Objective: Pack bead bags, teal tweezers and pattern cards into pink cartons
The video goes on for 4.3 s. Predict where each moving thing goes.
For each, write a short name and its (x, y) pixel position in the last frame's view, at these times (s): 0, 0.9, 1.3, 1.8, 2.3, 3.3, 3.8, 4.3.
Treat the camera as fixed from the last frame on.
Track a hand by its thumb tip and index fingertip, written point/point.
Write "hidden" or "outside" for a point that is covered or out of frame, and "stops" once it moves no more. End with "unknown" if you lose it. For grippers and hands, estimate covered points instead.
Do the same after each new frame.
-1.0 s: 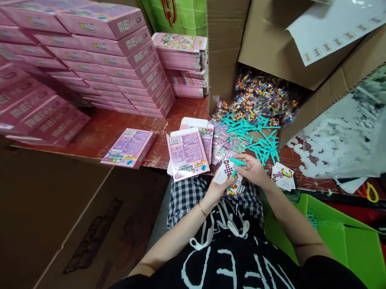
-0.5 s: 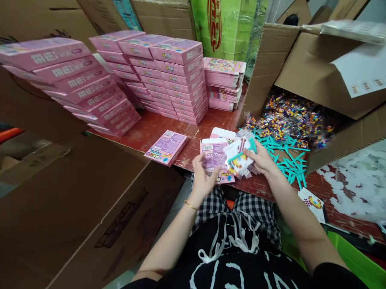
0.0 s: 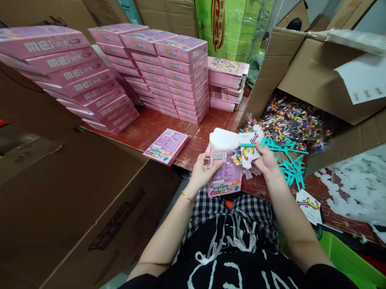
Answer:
pink carton: (225, 169) (242, 219) (239, 220) (241, 223) (240, 219) (162, 138) stops
pink carton: (226, 156) (226, 156) (226, 156) (226, 156) (226, 156) (223, 157) (241, 183) (249, 216)
left hand: (224, 163)/(216, 157) (237, 197)/(232, 194) (238, 196)/(231, 186) (240, 190)/(236, 187) (242, 199)/(234, 185) (214, 167)/(207, 151) (233, 199)/(231, 181) (254, 195)/(244, 178)
right hand: (255, 140)/(253, 135) (251, 195)/(247, 193) (255, 200)/(255, 198) (254, 192)/(249, 189) (255, 201)/(250, 189) (224, 152)/(228, 140) (247, 184)/(253, 176) (268, 190)/(266, 191)

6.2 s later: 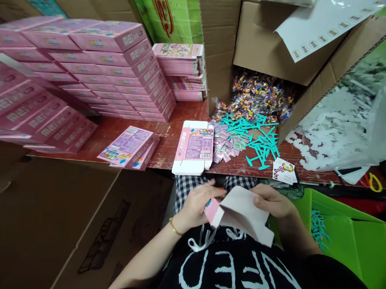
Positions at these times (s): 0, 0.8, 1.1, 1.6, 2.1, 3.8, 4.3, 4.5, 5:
pink carton: (238, 214) (217, 182) (203, 168) (189, 144) (187, 149) stops
bag of colourful beads: hidden hidden hidden (252, 106) (240, 178) (239, 174) (239, 175) (238, 175) (234, 175)
white pattern card: hidden hidden hidden hidden (282, 167) hidden (310, 154) (304, 152) (295, 151)
left hand: (220, 207)/(222, 193) (216, 188)/(206, 179) (201, 160)/(192, 155) (205, 148)/(190, 125) (247, 181)/(245, 185) (244, 171)/(244, 173) (242, 172)/(242, 176) (240, 173)/(241, 175) (236, 172)/(238, 174)

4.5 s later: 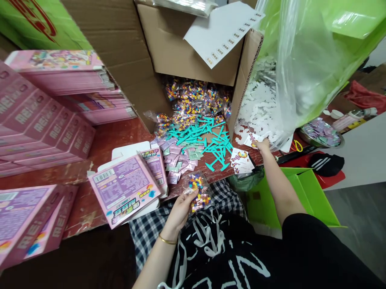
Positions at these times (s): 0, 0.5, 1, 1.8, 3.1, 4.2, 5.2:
pink carton: (125, 188) (125, 188) (125, 188) (125, 188) (125, 188) (154, 230) (182, 237)
bag of colourful beads: (200, 192) (196, 193) (194, 189) (196, 197) (177, 217) (113, 174) hidden
white pattern card: (253, 142) (247, 143) (254, 129) (198, 178) (172, 196) (139, 161) (166, 201)
white plastic pegboard: hidden hidden (250, 134) (208, 196) (178, 226) (131, 200) hidden
teal tweezers: hidden hidden hidden hidden (180, 182) (149, 162) hidden
left hand: (200, 189)/(203, 190) (197, 190)/(201, 190) (194, 185)/(199, 183) (188, 185)/(191, 176) (176, 206)/(169, 190) (134, 241)/(125, 221) (170, 233)/(164, 220)
right hand: (251, 141)/(256, 138) (247, 144)/(247, 134) (253, 130)/(255, 127) (202, 179)/(204, 173) (176, 192)/(173, 170) (140, 165)/(143, 144) (165, 209)/(168, 205)

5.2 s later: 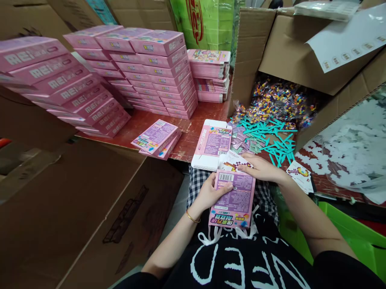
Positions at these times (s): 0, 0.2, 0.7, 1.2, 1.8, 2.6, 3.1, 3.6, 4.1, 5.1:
pink carton: (233, 196) (232, 196) (231, 197) (233, 196) (235, 181) (231, 171) (235, 192) (239, 195) (230, 193) (235, 203)
white pattern card: (238, 162) (241, 158) (243, 164) (246, 156) (283, 154) (227, 169) (237, 163) (240, 166) (225, 166) hidden
left hand: (232, 185)/(226, 176) (232, 186)/(225, 177) (231, 184)/(224, 176) (231, 185)/(224, 176) (224, 195)/(207, 183) (226, 186)/(211, 176) (228, 182)/(222, 179) (236, 188)/(228, 182) (216, 175)/(211, 168) (219, 177)/(221, 179)
right hand: (238, 167)/(236, 167) (241, 160)/(246, 162) (247, 162)/(245, 160) (248, 160)/(250, 158) (268, 162)/(273, 155) (240, 169)/(231, 170) (247, 170)/(242, 166) (247, 173)/(246, 177) (247, 169)/(246, 155) (242, 178)/(237, 172)

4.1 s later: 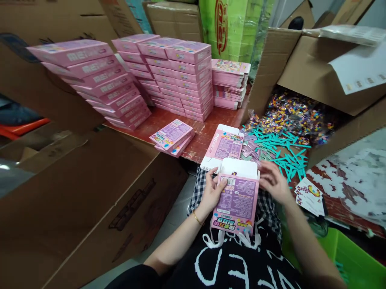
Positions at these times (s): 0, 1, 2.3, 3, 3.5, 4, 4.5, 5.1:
pink carton: (236, 201) (241, 210) (166, 130) stops
pink carton: (225, 145) (225, 145) hidden (246, 186) (240, 200) (237, 202) (238, 202) (253, 189)
left hand: (226, 180)/(221, 172) (230, 182)/(230, 184) (200, 150)/(194, 137) (233, 193)/(238, 186) (242, 180)/(233, 162) (238, 176)/(231, 169) (241, 182)/(233, 174) (237, 181)/(223, 162)
right hand: (258, 178)/(258, 164) (251, 186)/(246, 180) unknown

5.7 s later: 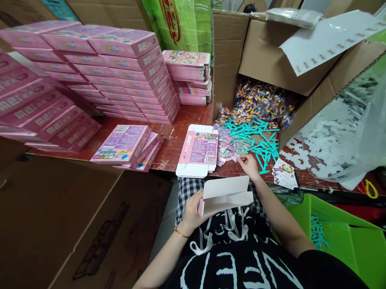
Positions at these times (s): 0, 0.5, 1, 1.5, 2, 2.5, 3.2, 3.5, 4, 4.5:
pink carton: (225, 197) (223, 184) (195, 153) stops
small pink sachet: (239, 159) (247, 150) hidden hidden hidden hidden hidden hidden hidden hidden
bag of colourful beads: hidden hidden hidden (248, 186) (232, 187) (229, 180) (233, 173) (238, 183) (231, 186) (230, 187)
white pattern card: hidden hidden hidden (294, 168) (286, 166) (316, 150) (311, 148) (250, 170) (232, 170) (230, 171)
teal tweezers: hidden hidden hidden hidden hidden hidden hidden hidden (262, 165) (257, 175)
left hand: (218, 209)/(211, 195) (222, 194)/(214, 184) (195, 146)/(177, 134) (256, 188)/(250, 177) (236, 185)/(234, 182) (231, 178)/(235, 179) (240, 180)/(237, 175) (232, 168)/(239, 171) (233, 176)/(228, 170) (230, 179)/(227, 171)
right hand: (237, 158)/(240, 158) (248, 151)/(247, 148) (244, 123)/(244, 122) (257, 155)/(254, 145) (282, 164)/(287, 162) (311, 150)/(316, 152) (302, 150)/(307, 149) (248, 172)/(246, 169) (256, 171)/(261, 164) (265, 178)/(263, 173)

